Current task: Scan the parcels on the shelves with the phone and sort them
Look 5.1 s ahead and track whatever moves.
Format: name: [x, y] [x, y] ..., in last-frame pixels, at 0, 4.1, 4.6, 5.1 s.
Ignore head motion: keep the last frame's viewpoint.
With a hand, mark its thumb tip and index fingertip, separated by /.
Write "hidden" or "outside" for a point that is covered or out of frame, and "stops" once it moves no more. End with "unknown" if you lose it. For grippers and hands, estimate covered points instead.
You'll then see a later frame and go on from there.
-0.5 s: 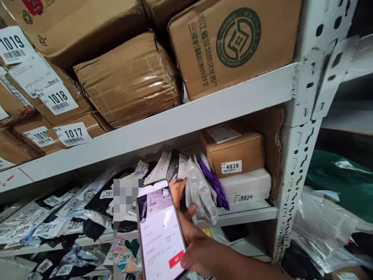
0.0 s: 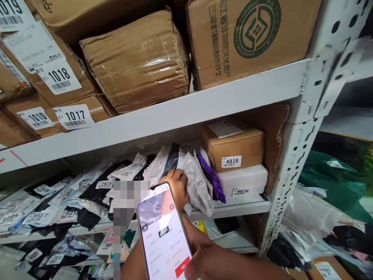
smartphone: [164, 236] [182, 206] [181, 205] [174, 224]
right hand: outside/[160, 218] [182, 222]/[181, 190] [185, 232]/[183, 185] [184, 262]/[174, 204]

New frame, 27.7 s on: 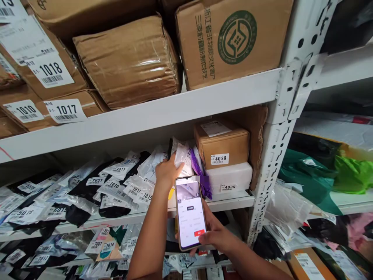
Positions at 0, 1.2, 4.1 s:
smartphone: [191, 212] [199, 209] [188, 207]
black mailer bag with white label: [173, 152] [179, 158] [179, 160]
left hand: [183, 164]/[176, 155] [183, 164]/[182, 167] [181, 186]/[181, 176]
right hand: [198, 244]/[192, 195] [211, 224]/[195, 193] [195, 236]/[189, 191]

